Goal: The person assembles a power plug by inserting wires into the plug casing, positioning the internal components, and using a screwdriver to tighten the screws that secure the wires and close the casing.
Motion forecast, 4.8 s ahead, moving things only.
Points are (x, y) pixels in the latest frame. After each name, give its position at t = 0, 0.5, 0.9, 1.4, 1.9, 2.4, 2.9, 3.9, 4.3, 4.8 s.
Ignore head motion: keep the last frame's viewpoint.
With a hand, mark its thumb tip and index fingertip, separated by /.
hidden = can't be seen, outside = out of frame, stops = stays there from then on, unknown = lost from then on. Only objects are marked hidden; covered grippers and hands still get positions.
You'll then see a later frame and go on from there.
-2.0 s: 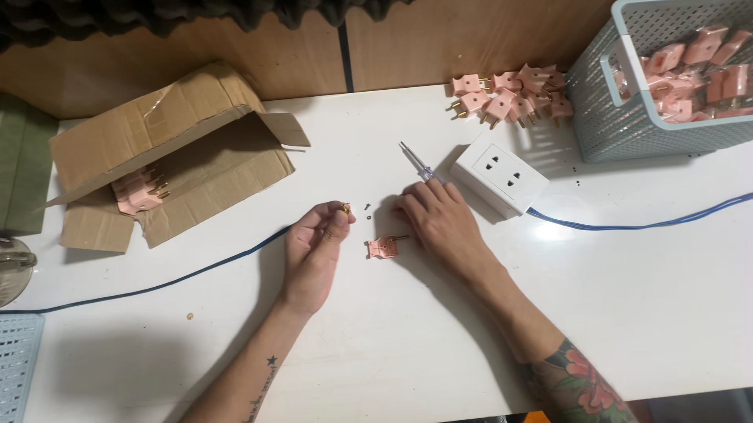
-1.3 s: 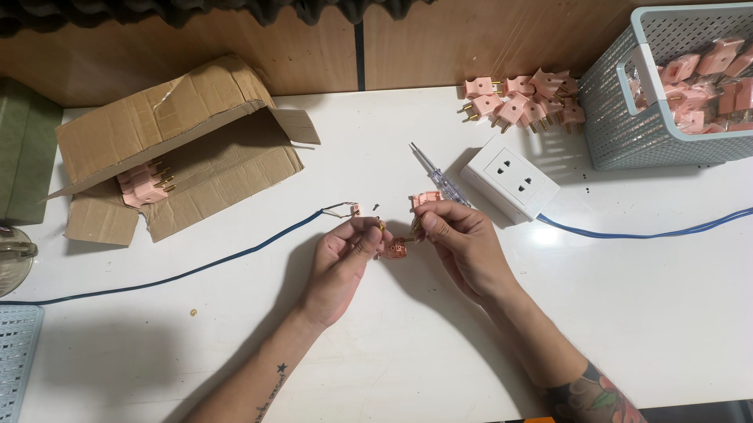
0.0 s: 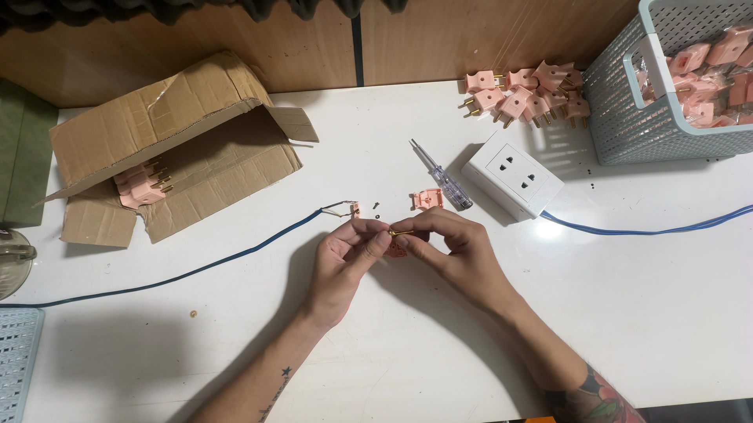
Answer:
left hand: (388, 237)/(388, 233) (397, 262)/(399, 236) (394, 256)/(394, 245) (396, 251)/(395, 247) (395, 252)/(391, 246) (396, 249)/(393, 246) (391, 248)/(391, 245) (393, 252)/(395, 233) (372, 236)/(346, 242) (345, 219)/(339, 205)
right hand: (396, 241)/(394, 227) (409, 254)/(405, 247) (415, 253)/(404, 248) (407, 254)/(404, 248) (410, 252)/(407, 244) (413, 255)/(405, 249) (408, 254)/(402, 247) (416, 253)/(414, 251) (417, 254)/(411, 245) (423, 237)/(420, 230)

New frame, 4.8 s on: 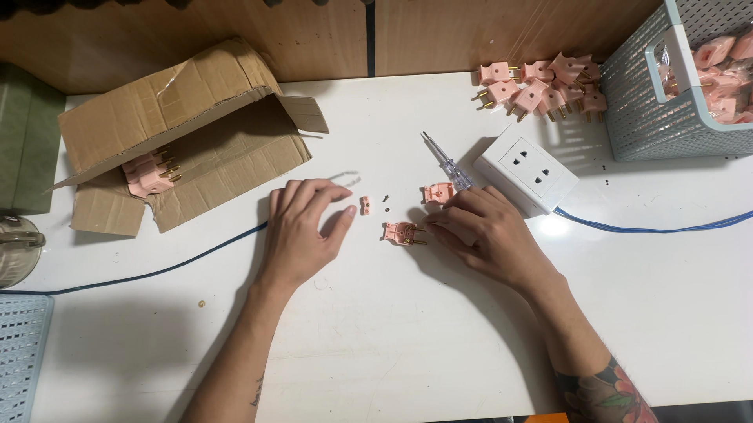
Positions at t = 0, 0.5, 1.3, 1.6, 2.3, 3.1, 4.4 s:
clear-handled screwdriver: (451, 166) (451, 166) (450, 167) (451, 171) (463, 180) (447, 227) (405, 227)
left hand: (354, 211)/(348, 197) (374, 221)/(370, 198) (407, 245)/(405, 224) (402, 243)/(402, 223) (401, 247)/(394, 232) (398, 257)/(396, 237) (410, 253)/(394, 237)
right hand: (433, 230)/(430, 224) (441, 210)/(439, 203) (469, 187)/(475, 180) (466, 184)/(472, 180) (466, 192)/(477, 181) (456, 229)/(453, 217) (420, 231)/(401, 205)

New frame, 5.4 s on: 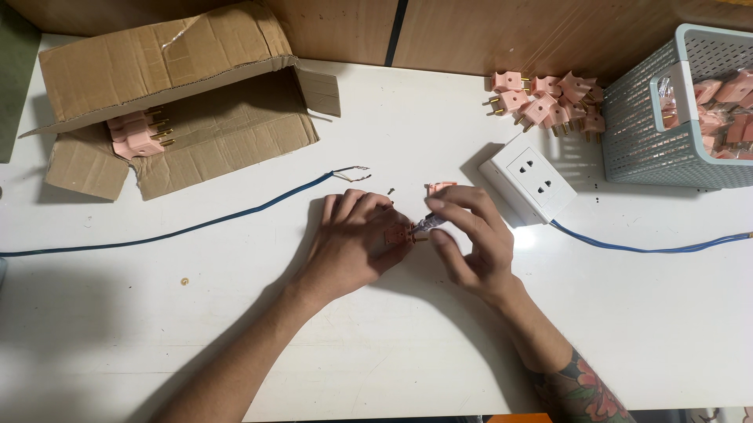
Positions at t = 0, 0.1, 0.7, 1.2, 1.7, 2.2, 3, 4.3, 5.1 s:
pink plug casing cover: (441, 187) (441, 187) (441, 187) (441, 187) (441, 187) (441, 187) (441, 187) (434, 199) (406, 229)
clear-handled screwdriver: (428, 222) (426, 220) (428, 225) (430, 225) (429, 221) (466, 199) (458, 161) stops
left hand: (411, 248)/(399, 229) (411, 247)/(400, 229) (411, 248)/(400, 229) (413, 245)/(402, 228) (412, 244)/(401, 227) (406, 243)/(396, 221) (397, 241)/(390, 224) (398, 244)/(393, 225) (397, 248)/(387, 220)
right hand: (432, 226)/(429, 204) (433, 221)/(426, 201) (440, 231)/(428, 209) (431, 229)/(435, 208) (433, 225)/(431, 208) (477, 200)/(488, 192) (461, 194)/(462, 175) (441, 215)/(438, 187) (407, 248)/(403, 225)

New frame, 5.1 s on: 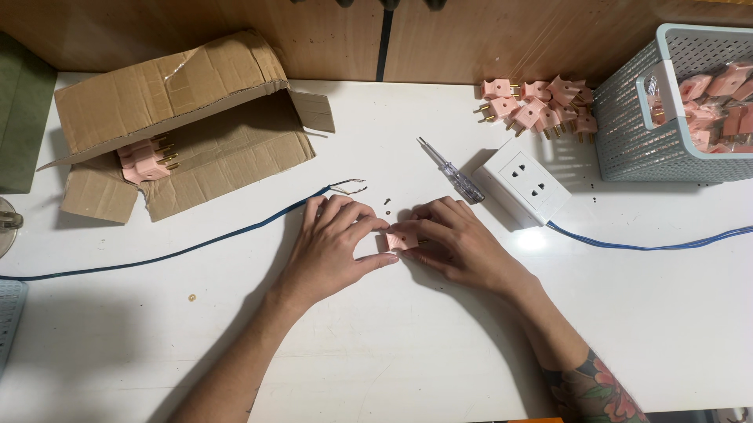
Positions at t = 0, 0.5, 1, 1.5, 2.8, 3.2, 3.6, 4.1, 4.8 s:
pink plug casing base: (401, 243) (404, 242) (404, 242) (393, 229) (396, 247) (401, 251) (400, 251) (356, 215) (383, 202)
pink plug casing cover: (402, 237) (404, 236) (404, 237) (394, 231) (397, 252) (401, 256) (402, 256) (356, 211) (384, 200)
left hand: (395, 256)/(384, 229) (397, 246)/(385, 235) (397, 244)/(390, 234) (383, 233)/(386, 228) (390, 245)/(393, 257) (394, 250)/(396, 263) (391, 253)/(400, 259) (342, 213)/(347, 202) (382, 213)/(384, 200)
right hand: (405, 256)/(400, 233) (410, 246)/(403, 226) (407, 245)/(403, 228) (402, 240)/(399, 211) (404, 241)/(403, 240) (399, 252)/(391, 214) (404, 244)/(396, 207) (405, 205)/(401, 189) (398, 212)/(401, 208)

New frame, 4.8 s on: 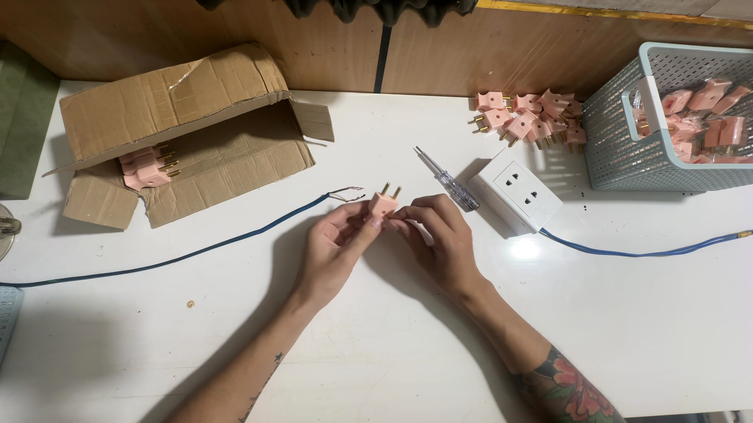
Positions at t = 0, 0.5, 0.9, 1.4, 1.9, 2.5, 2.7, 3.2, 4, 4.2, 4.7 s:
pink plug casing base: (381, 209) (385, 216) (375, 205) (362, 197) (355, 193) (355, 195) (355, 196) (358, 197) (359, 198) (359, 198) (353, 198)
pink plug casing cover: (382, 207) (386, 213) (377, 204) (363, 196) (356, 192) (356, 194) (356, 195) (359, 196) (360, 197) (360, 196) (354, 197)
clear-handled screwdriver: (446, 179) (446, 179) (447, 180) (433, 195) (411, 222) (406, 224) (406, 225) (407, 224) (411, 229) (412, 228) (410, 222)
small dark screw: (387, 215) (381, 211) (376, 208) (362, 199) (358, 197) (359, 198) stops
left hand: (380, 220)/(382, 207) (390, 230)/(390, 211) (375, 216)/(376, 208) (365, 208)/(364, 198) (356, 206)/(354, 196) (357, 208)/(349, 198) (357, 209)/(350, 198) (359, 207)/(355, 200) (359, 210)/(353, 203) (359, 210)/(354, 202) (356, 212)/(342, 206)
right hand: (395, 219)/(398, 215) (397, 218)/(400, 214) (458, 187)/(466, 173) (440, 209)/(446, 196) (425, 230)/(421, 222) (426, 235)/(414, 232) (426, 235)/(416, 230) (425, 238)/(416, 232) (433, 244)/(413, 241) (440, 242)/(417, 240) (426, 236)/(416, 228)

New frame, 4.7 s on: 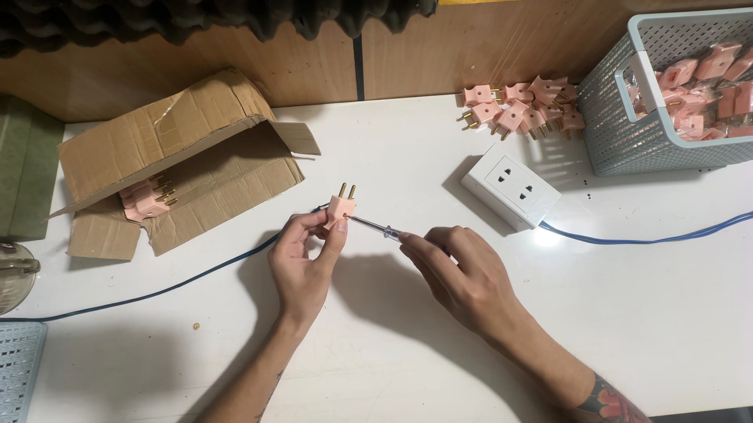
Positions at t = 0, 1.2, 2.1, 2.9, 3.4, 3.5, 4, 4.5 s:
pink plug casing base: (340, 211) (372, 257) (380, 261) (375, 262) (374, 257) stops
pink plug casing cover: (341, 210) (375, 260) (382, 264) (377, 265) (377, 260) stops
clear-handled screwdriver: (393, 233) (409, 247) (412, 251) (406, 255) (406, 250) (416, 251) stops
left hand: (343, 226)/(331, 220) (355, 270)/(352, 274) (362, 272)/(359, 279) (362, 275)/(356, 279) (360, 267)/(356, 276) stops
right hand: (413, 245)/(400, 238) (408, 251)/(401, 247) (422, 246)/(406, 246) (412, 257)/(398, 249) (413, 247)/(395, 254) (404, 264)/(411, 244) (405, 258)/(409, 242) (402, 258)/(406, 246)

